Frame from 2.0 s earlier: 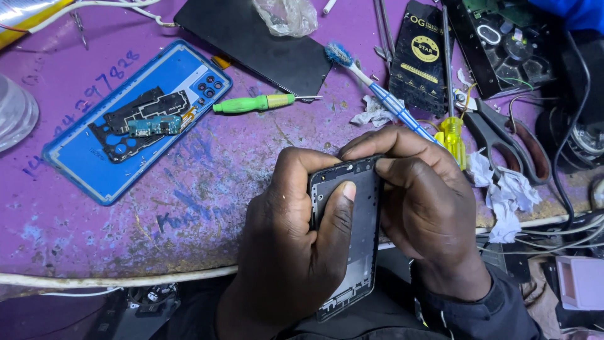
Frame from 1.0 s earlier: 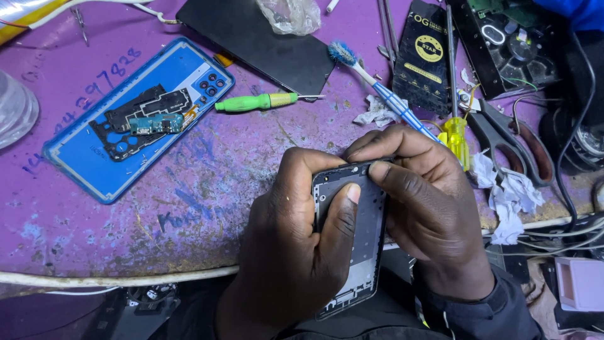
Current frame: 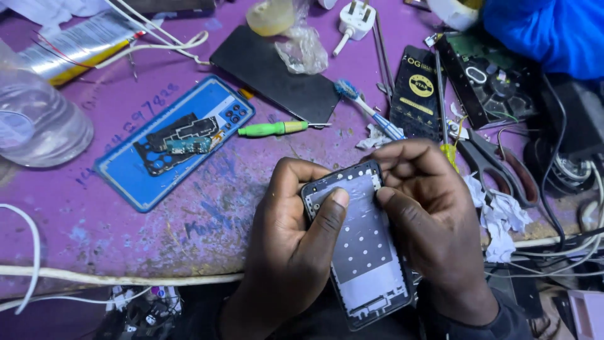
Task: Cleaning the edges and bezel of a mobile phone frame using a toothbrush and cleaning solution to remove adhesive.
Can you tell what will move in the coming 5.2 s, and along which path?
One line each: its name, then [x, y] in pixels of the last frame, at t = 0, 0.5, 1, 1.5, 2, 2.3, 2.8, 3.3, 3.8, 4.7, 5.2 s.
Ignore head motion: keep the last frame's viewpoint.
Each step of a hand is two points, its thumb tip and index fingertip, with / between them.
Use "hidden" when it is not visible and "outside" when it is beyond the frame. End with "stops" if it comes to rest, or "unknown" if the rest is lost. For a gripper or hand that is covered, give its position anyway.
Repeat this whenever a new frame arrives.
black phone frame: [358, 244] [360, 250] [296, 241] [298, 253] [291, 251] [289, 252] [293, 262] [265, 270] [271, 274] [288, 278] [351, 259]
blue and white toothbrush: [376, 117] [376, 117] [376, 117] [376, 117] [376, 117] [376, 117] [376, 117] [438, 93] [335, 111] stops
left hand: [340, 196]/[329, 187] [345, 202]/[354, 187] [269, 193]/[280, 180] [284, 206]/[294, 191] [294, 204]/[306, 193] [297, 212]/[310, 202] [277, 213]/[292, 199] [246, 214]/[267, 206] [249, 214]/[267, 202] [277, 221]/[290, 218] [345, 210]/[355, 199]
right hand: [382, 189]/[376, 158] [393, 196]/[382, 171] outside/[582, 154] [571, 43]/[576, 37] [540, 87]/[542, 76] [522, 105]/[516, 93] [413, 151]/[434, 122] [441, 137]/[427, 112] [400, 164]/[389, 160] [404, 167]/[398, 164] [366, 183]/[374, 181]

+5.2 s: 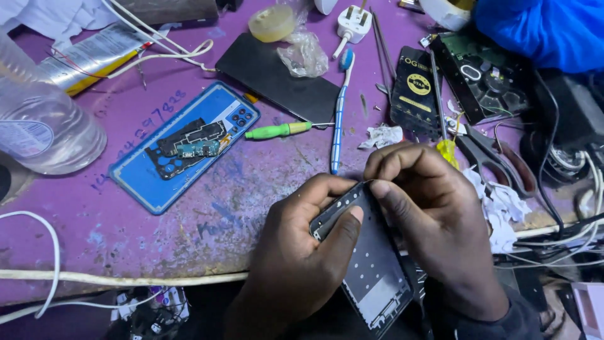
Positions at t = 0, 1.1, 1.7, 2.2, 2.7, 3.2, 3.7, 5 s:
black phone frame: [364, 259] [355, 246] [356, 247] [356, 250] [355, 254] [357, 258] [360, 263] [359, 256]
small thin metal blade: [369, 180] [369, 189] [368, 189] [367, 191] [369, 190] [367, 195] [369, 201] hidden
left hand: [358, 212]/[366, 200] [348, 212]/[356, 197] [349, 214]/[357, 199] [349, 215]/[361, 205] [352, 218]/[356, 220] [353, 218]/[355, 220] [358, 219]/[361, 221] [358, 218]/[360, 217]
right hand: [376, 184]/[383, 183] [375, 189]/[397, 188] [375, 186]/[393, 178] [375, 189]/[392, 181] [371, 191]/[384, 183] [371, 194]/[380, 190] [373, 201]/[382, 194] [375, 204]/[380, 203]

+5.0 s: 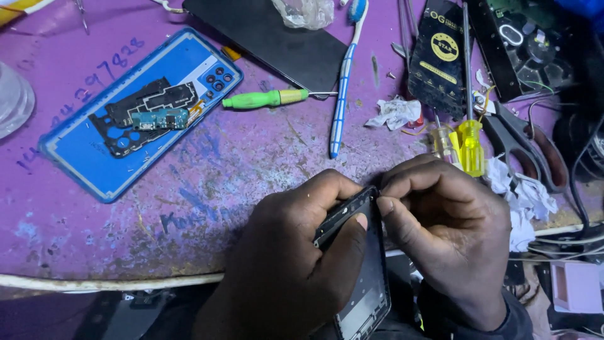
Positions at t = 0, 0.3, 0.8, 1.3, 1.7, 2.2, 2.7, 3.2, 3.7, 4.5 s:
black phone frame: [359, 265] [354, 262] [352, 265] [350, 267] [349, 268] [349, 270] [348, 273] [345, 280] [344, 283] [340, 290]
left hand: [361, 219]/[362, 214] [359, 217]/[358, 220] [355, 222]/[356, 224] [356, 222]/[359, 222] [354, 225]/[363, 219] [355, 227]/[363, 220] [355, 233]/[367, 222] [356, 240]/[369, 229] [356, 245]/[369, 225] [355, 245]/[358, 237]
right hand: [381, 198]/[388, 196] [377, 201]/[387, 205] [373, 200]/[382, 209] [374, 203]/[379, 210] [373, 205]/[382, 212] [376, 204]/[382, 211] [378, 208]/[384, 215] [378, 216]/[397, 229] [382, 223]/[392, 229] [378, 228]/[399, 231]

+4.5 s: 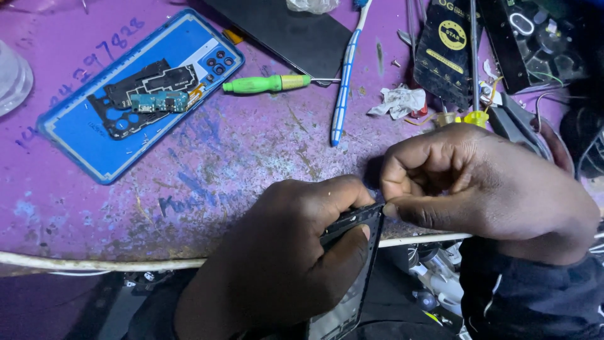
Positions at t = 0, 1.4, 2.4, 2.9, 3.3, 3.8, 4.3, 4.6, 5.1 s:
small thin metal blade: hidden hidden [388, 201] [399, 192] [392, 189] [392, 192] [387, 192] [386, 195] [392, 195]
left hand: [363, 231]/[365, 225] [367, 220]/[400, 172] [374, 197]/[386, 205] [365, 191]/[383, 186] [362, 189]/[381, 194] [363, 191]/[381, 199] [364, 193]/[380, 202] stops
right hand: [385, 217]/[407, 220] [394, 190]/[398, 183] [390, 204]/[402, 196] [410, 194]/[414, 191] [404, 190]/[410, 190] [401, 190]/[409, 191] [393, 190]/[403, 192] [394, 193]/[401, 193] [400, 195]/[409, 196]

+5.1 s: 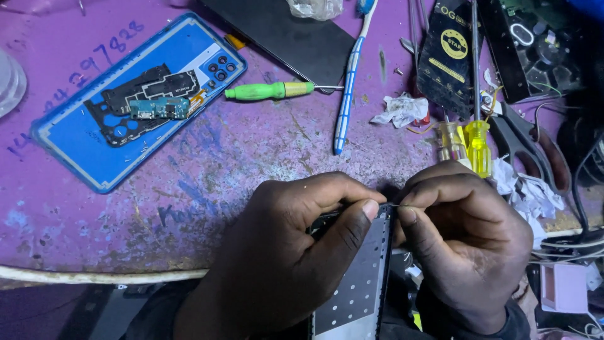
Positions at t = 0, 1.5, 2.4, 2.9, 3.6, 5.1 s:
black phone frame: [351, 284] [358, 286] [332, 283] [327, 287] [321, 295] [314, 305]
left hand: [372, 208]/[384, 214] [366, 202]/[385, 198] [330, 201]/[349, 192] [323, 203]/[343, 199] [328, 210]/[345, 210] [325, 204]/[341, 226]
right hand: [402, 206]/[411, 206] [387, 168]/[390, 163] [368, 178]/[348, 172] [348, 183]/[350, 187] [341, 196]/[357, 197] [382, 205]/[364, 191]

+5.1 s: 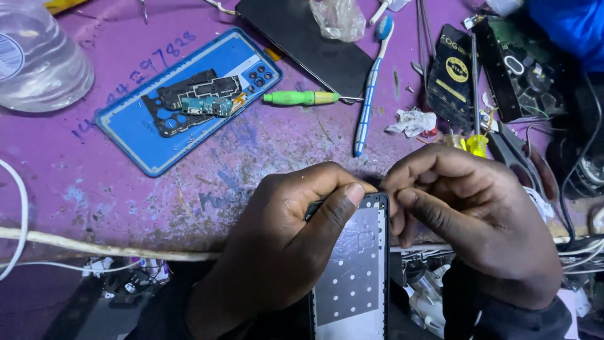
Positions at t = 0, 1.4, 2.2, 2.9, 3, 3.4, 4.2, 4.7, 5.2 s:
black phone frame: [348, 276] [354, 262] [317, 202] [321, 204] [319, 206] [319, 203] [318, 205] [322, 209] [318, 212]
left hand: [362, 188]/[369, 212] [361, 186]/[368, 196] [319, 163]/[332, 139] [330, 158]/[359, 148] [330, 160]/[363, 148] [331, 162]/[357, 150] [330, 165]/[359, 154] [321, 164]/[347, 141] [273, 150]/[341, 119]
right hand: [403, 196]/[386, 185] [391, 199]/[378, 183] [445, 147]/[447, 149] [384, 162]/[383, 165] [385, 162]/[387, 167] [388, 170]/[385, 160] [405, 154]/[406, 161] [387, 161]/[399, 146] [367, 144]/[371, 138]

